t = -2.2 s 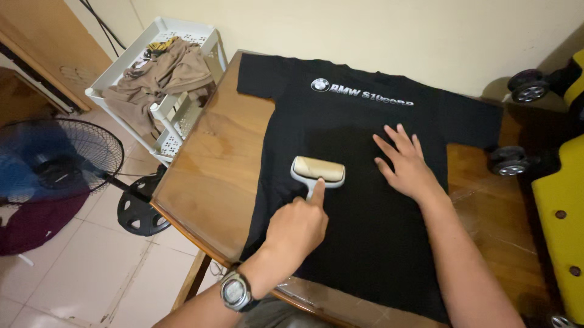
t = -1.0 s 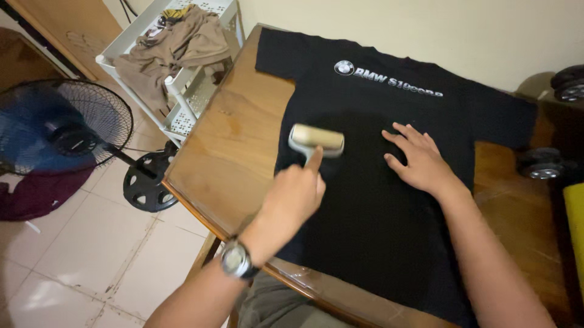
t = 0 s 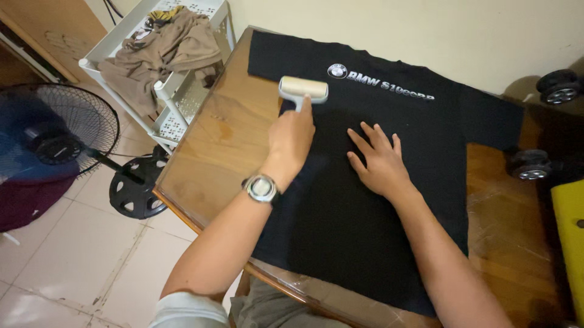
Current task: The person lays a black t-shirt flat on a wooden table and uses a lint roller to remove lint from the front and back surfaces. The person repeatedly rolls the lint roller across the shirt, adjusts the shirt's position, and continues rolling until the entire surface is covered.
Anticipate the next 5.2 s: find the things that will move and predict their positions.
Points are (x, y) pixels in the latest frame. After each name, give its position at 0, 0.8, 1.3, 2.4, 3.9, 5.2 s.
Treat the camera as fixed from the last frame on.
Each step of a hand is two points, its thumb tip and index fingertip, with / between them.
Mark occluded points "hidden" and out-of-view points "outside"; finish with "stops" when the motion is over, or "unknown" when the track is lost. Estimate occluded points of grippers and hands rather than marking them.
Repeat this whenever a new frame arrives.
lint roller with gray handle: (302, 97) (287, 150) (293, 93) (280, 142) (351, 141) (368, 120)
left hand: (308, 122)/(304, 97) (291, 182)/(289, 149) (300, 116)/(297, 93) (285, 173)/(286, 142) (341, 170)/(355, 143) (301, 93)/(309, 85)
right hand: (350, 155)/(351, 131) (354, 158)/(354, 134) (355, 159)/(356, 135) (354, 161)/(355, 137) (429, 156)/(435, 133) (466, 140)/(460, 128)

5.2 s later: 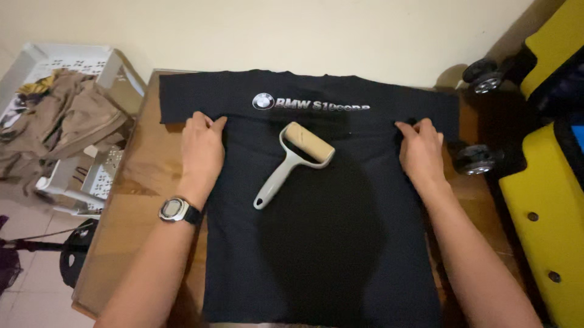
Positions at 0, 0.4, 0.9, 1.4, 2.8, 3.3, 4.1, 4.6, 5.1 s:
lint roller with gray handle: (297, 155) (297, 155) (297, 155) (297, 155) (404, 159) (440, 235) (415, 142) (429, 219) (430, 226)
black BMW t-shirt: (317, 185) (317, 173) (323, 166) (322, 161) stops
left hand: (218, 130)/(224, 118) (222, 107)/(230, 96) (249, 116)/(258, 106) (263, 116)/(266, 95) (354, 178)/(346, 144) (372, 196)/(366, 155) (361, 190)/(358, 154) stops
right hand: (406, 136)/(397, 124) (406, 117)/(402, 106) (396, 117)/(397, 108) (373, 124)/(373, 102) (409, 191)/(411, 162) (457, 285)/(453, 239) (419, 169)/(416, 141) (441, 263)/(439, 222) (443, 268)/(439, 230)

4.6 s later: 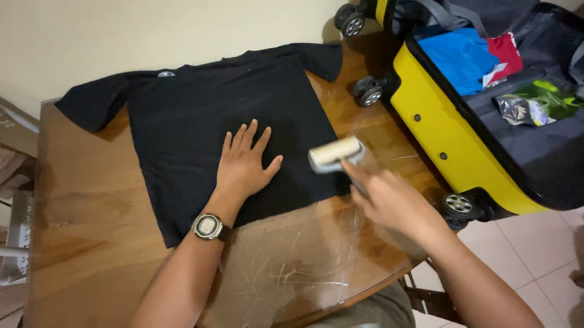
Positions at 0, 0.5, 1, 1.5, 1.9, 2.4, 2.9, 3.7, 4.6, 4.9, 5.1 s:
lint roller with gray handle: (339, 161) (341, 166) (303, 98) (337, 187) (320, 238) (274, 130) (301, 196) (272, 124) (231, 146) (223, 189) (225, 220)
left hand: (279, 159)/(266, 128) (279, 157)/(266, 126) (270, 157)/(261, 127) (241, 197)/(231, 169) (239, 208)/(230, 176) (238, 211)/(228, 177) (237, 211)/(227, 178) (236, 211)/(226, 177) (248, 173)/(232, 145) (244, 222)/(222, 190) (254, 255)/(229, 221)
right hand: (356, 192)/(346, 160) (357, 195)/(348, 167) (301, 121)/(301, 98) (347, 218)/(336, 179) (327, 259)/(312, 214) (276, 151)/(275, 123) (314, 230)/(304, 191) (267, 147)/(274, 122) (291, 143)/(279, 121) (272, 161)/(259, 143) (273, 161)/(260, 143)

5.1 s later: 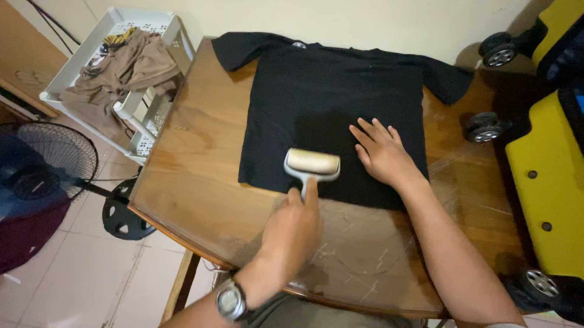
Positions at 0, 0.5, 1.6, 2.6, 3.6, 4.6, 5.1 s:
lint roller with gray handle: (310, 172) (316, 124) (273, 177) (265, 121) (251, 97) (212, 102) (216, 107)
left hand: (315, 216)/(307, 178) (321, 154)/(315, 127) (275, 216)/(269, 183) (272, 152)/(264, 124) (260, 126)/(250, 98) (222, 131)/(209, 105) (267, 122)/(258, 99)
right hand: (358, 148)/(352, 128) (358, 148)/(352, 128) (316, 142)/(313, 119) (311, 146)/(308, 124) (312, 147)/(309, 126) (320, 149)/(320, 122) (412, 128)/(427, 110)

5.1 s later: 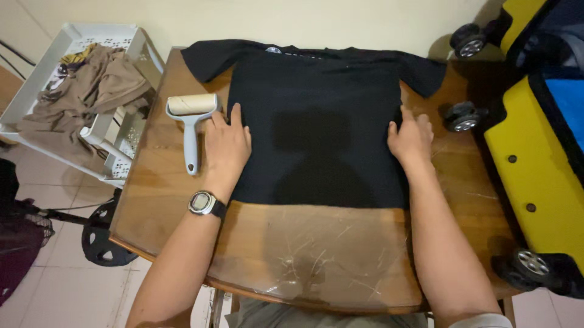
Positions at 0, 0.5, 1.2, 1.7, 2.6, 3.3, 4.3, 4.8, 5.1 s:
lint roller with gray handle: (192, 118) (192, 118) (192, 118) (192, 118) (189, 120) (247, 87) (319, 94) stops
black BMW t-shirt: (316, 126) (316, 125) (316, 139) (315, 165) (315, 163) (315, 163) (315, 163) (315, 163) (321, 152)
left hand: (247, 129)/(235, 106) (241, 134)/(240, 121) (237, 174)/(232, 163) (239, 180)/(224, 157) (213, 141)/(209, 118) (246, 108)/(242, 84) (267, 106)/(266, 77) (199, 87)/(192, 84) (179, 94)/(173, 79)
right hand: (392, 124)/(405, 105) (392, 148)/(393, 119) (407, 185)/(407, 157) (401, 182)/(411, 162) (375, 142)/(381, 123) (351, 119)/(351, 100) (324, 91)/(320, 72) (246, 95)/(252, 77) (246, 101)/(252, 78)

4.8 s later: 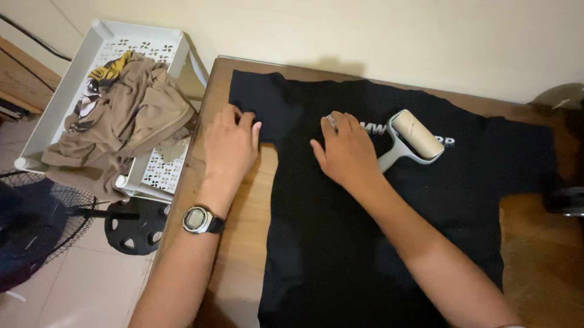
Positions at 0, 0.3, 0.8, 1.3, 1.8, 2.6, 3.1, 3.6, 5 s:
lint roller with gray handle: (404, 147) (404, 147) (404, 147) (404, 147) (404, 147) (409, 147) (437, 142) stops
black BMW t-shirt: (385, 205) (385, 203) (385, 207) (382, 202) (387, 201) (373, 204) (373, 204) (373, 204) (364, 196)
left hand: (258, 126)/(250, 119) (233, 125)/(229, 108) (252, 93)/(251, 91) (324, 153)/(332, 132) (295, 154)/(295, 143) (325, 163)/(313, 147) (482, 156)/(482, 142) (466, 153)/(471, 116) (450, 120)/(442, 93)
right hand: (314, 142)/(325, 119) (312, 146)/(323, 117) (321, 143)/(322, 118) (354, 127)/(351, 112) (338, 107)/(341, 79) (413, 126)/(416, 107) (522, 168)/(545, 142) (506, 166)/(534, 145) (475, 181)/(492, 151)

